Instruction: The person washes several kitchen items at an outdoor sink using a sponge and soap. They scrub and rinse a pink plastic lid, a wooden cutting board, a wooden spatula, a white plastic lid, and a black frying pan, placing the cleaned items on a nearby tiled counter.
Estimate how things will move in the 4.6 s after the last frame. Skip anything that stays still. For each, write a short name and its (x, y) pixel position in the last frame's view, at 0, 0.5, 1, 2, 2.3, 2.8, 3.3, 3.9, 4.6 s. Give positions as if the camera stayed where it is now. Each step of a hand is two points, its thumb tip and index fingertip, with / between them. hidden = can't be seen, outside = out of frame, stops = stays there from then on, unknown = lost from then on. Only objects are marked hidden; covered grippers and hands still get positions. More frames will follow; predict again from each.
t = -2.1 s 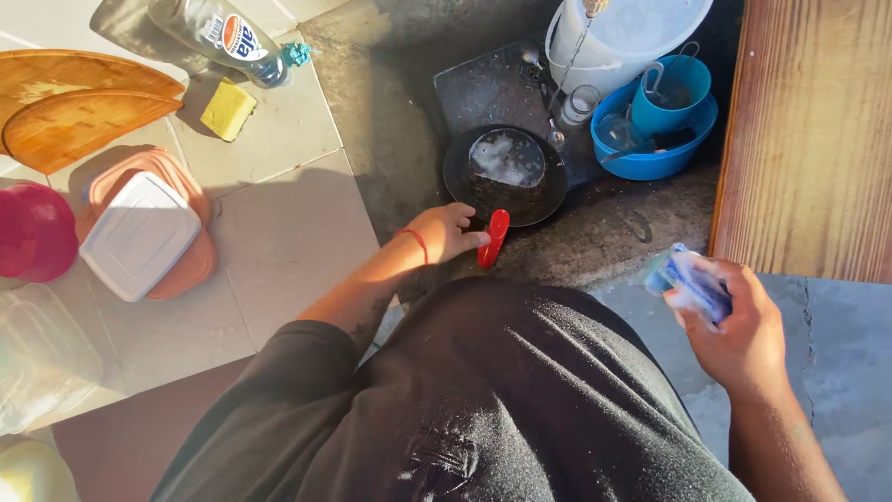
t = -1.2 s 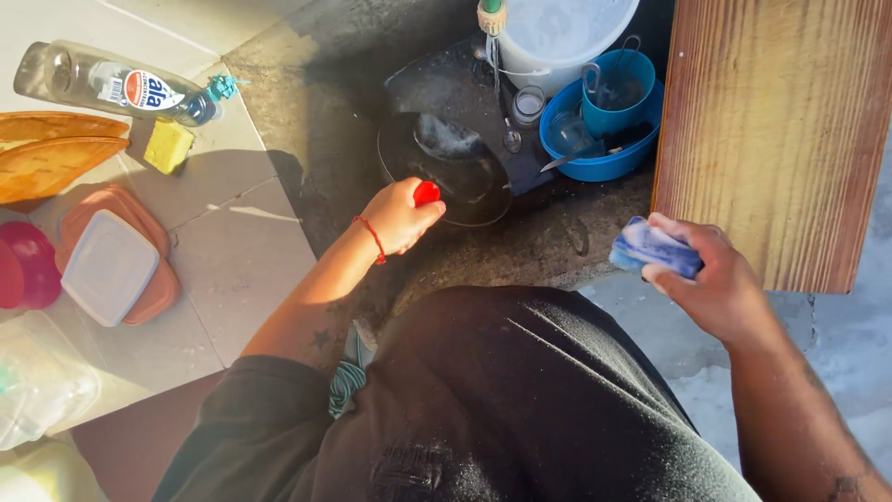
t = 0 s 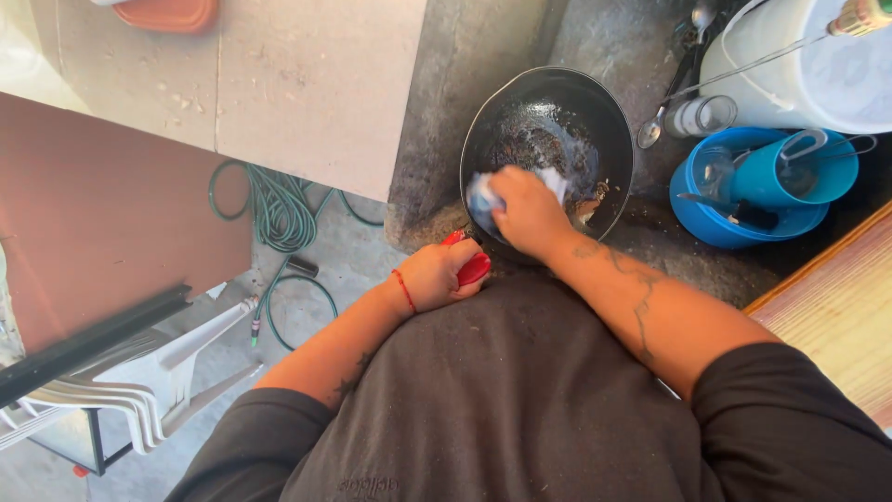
black frying pan with red handle: (548, 162) (519, 156) stops
soapy blue sponge: (485, 201) (475, 183) (498, 150) (516, 217) (484, 206) (508, 191) (486, 193) (484, 177) (453, 187)
left hand: (481, 281)/(478, 258) (462, 271)/(459, 249) (456, 271)/(457, 248) (455, 268)/(453, 249) (451, 266)/(452, 247) (456, 273)/(456, 248) (451, 277)/(452, 252) (452, 274)/(453, 252) (452, 270)/(454, 251)
right hand: (494, 210)/(495, 195) (486, 186)/(484, 187) (508, 160)/(510, 158) (537, 231)/(529, 219) (501, 221)/(497, 208) (529, 193)/(525, 197) (499, 196)/(497, 179) (504, 172)/(499, 167) (461, 184)/(452, 184)

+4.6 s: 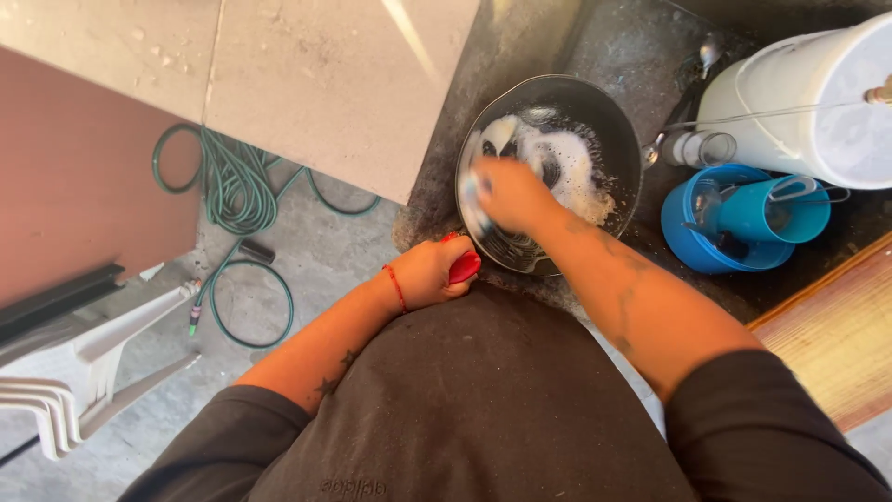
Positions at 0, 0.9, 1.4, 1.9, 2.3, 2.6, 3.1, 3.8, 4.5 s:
soapy blue sponge: (475, 192) (471, 190) (484, 165) (477, 211) (497, 251) (526, 250) (498, 241) (502, 242) (487, 218)
right hand: (485, 190)/(475, 189) (483, 184)/(483, 173) (501, 157)/(503, 154) (485, 198)/(485, 192) (508, 233)/(509, 228) (533, 244)/(532, 240) (506, 243)/(497, 240) (510, 238)/(503, 227) (496, 209)/(499, 203)

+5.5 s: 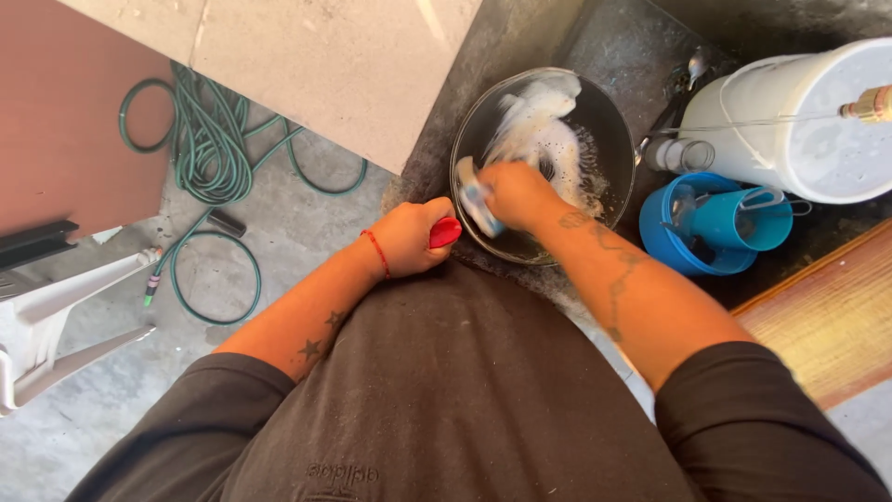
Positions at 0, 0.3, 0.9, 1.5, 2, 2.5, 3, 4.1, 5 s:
black frying pan with red handle: (542, 166) (540, 167) (541, 168) (541, 162) (538, 166) (538, 167) (533, 164) (527, 164) (515, 168)
soapy blue sponge: (479, 208) (472, 169) (492, 229) (488, 220) (484, 215) (476, 163) (482, 210) (563, 195) (548, 116)
left hand: (449, 243)/(449, 226) (448, 244)/(447, 228) (449, 246)/(449, 228) (450, 243)/(448, 222) (449, 244)/(447, 227) (448, 243)/(448, 226) (445, 244)/(447, 227) (442, 242)/(442, 227) (435, 251)/(430, 245)
right hand: (484, 199)/(485, 197) (484, 170)/(484, 169) (498, 218)/(491, 213) (500, 214)/(496, 212) (490, 205)/(490, 210) (491, 152)/(489, 159) (494, 215)/(493, 206) (576, 184)/(576, 193) (568, 119)/(565, 118)

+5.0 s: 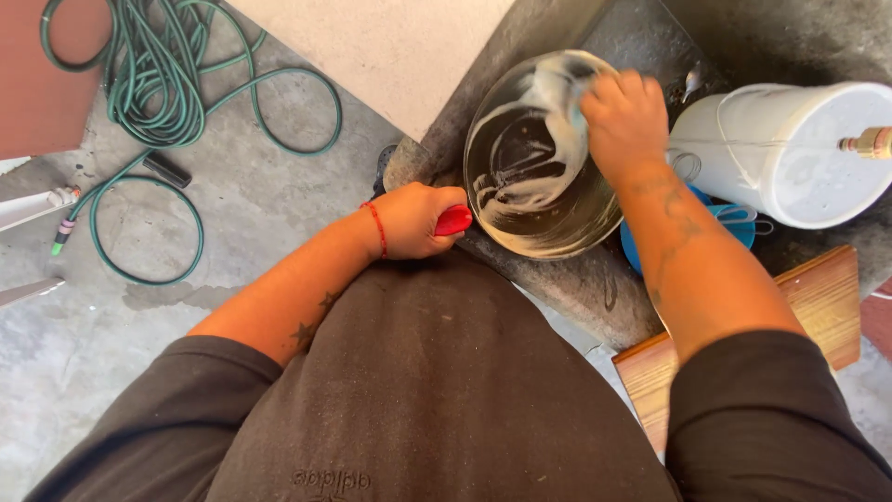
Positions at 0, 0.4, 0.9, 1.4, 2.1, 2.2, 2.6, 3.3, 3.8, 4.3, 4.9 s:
soapy blue sponge: (580, 106) (485, 190) (492, 158) (510, 183) (504, 187) (530, 181) (553, 170) (509, 151) (507, 206) (521, 176) (500, 196)
left hand: (453, 231)/(448, 224) (466, 234)/(472, 207) (460, 240)/(468, 214) (463, 237)/(469, 211) (473, 237)/(474, 214) (465, 230)/(470, 208) stops
right hand: (600, 113)/(597, 111) (500, 207)/(497, 191) (507, 176)/(506, 176) (529, 200)/(528, 199) (519, 203)/(516, 196) (547, 195)/(547, 193) (565, 181)/(565, 183) (527, 158)/(524, 138) (529, 212)/(519, 201) (533, 183)/(528, 169) (517, 191)/(512, 179)

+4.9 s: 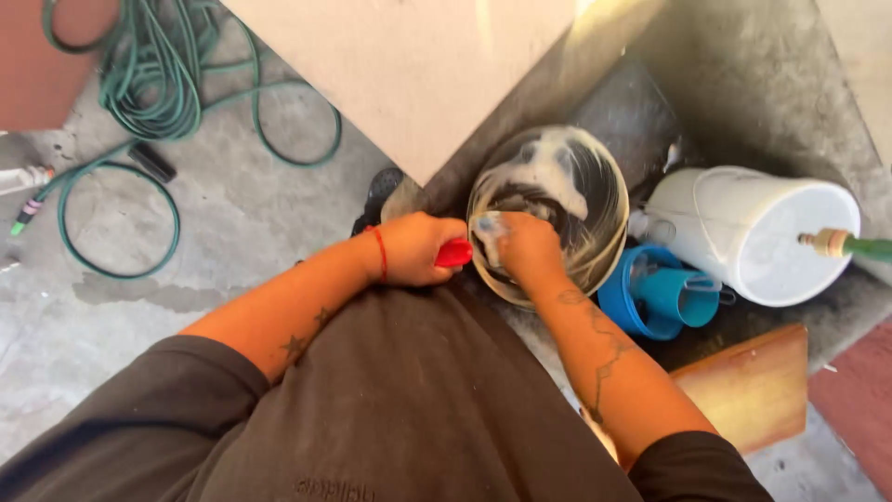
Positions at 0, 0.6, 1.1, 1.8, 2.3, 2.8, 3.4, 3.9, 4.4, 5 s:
soapy blue sponge: (489, 236) (514, 207) (527, 256) (491, 246) (489, 242) (490, 243) (503, 252) (520, 258) (553, 224) (552, 233)
right hand: (506, 233)/(501, 221) (528, 205)/(532, 193) (541, 256)/(541, 241) (500, 252)/(493, 233) (500, 241)/(493, 229) (501, 243)/(493, 233) (523, 252)/(514, 248) (536, 259)/(530, 253) (565, 224)/(572, 199) (565, 222)/(571, 225)

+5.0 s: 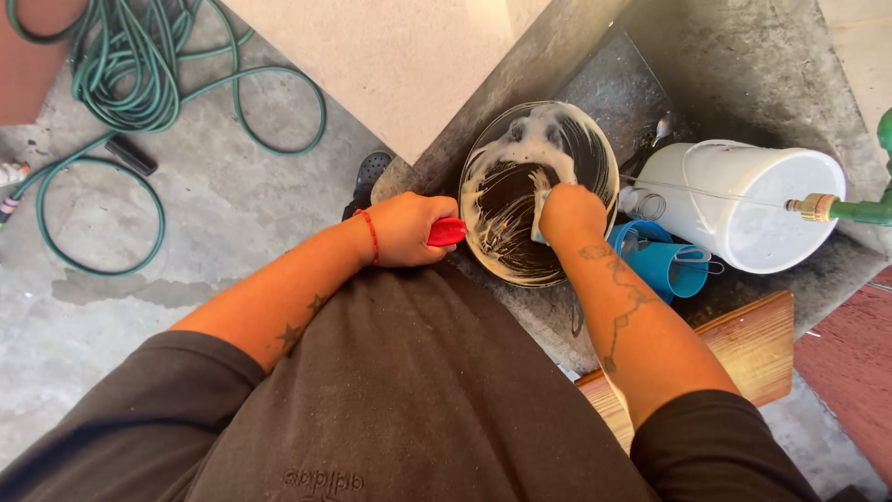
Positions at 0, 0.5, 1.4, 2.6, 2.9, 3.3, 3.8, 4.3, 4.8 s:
soapy blue sponge: (544, 215) (480, 212) (506, 184) (502, 175) (507, 219) stops
right hand: (557, 203)/(563, 206) (502, 205)/(494, 198) (520, 185)/(515, 189) (506, 195)/(512, 181) (504, 203)/(509, 208) (519, 184)/(530, 168) (519, 182)/(524, 166) (521, 182)/(522, 167) (520, 182)/(524, 159)

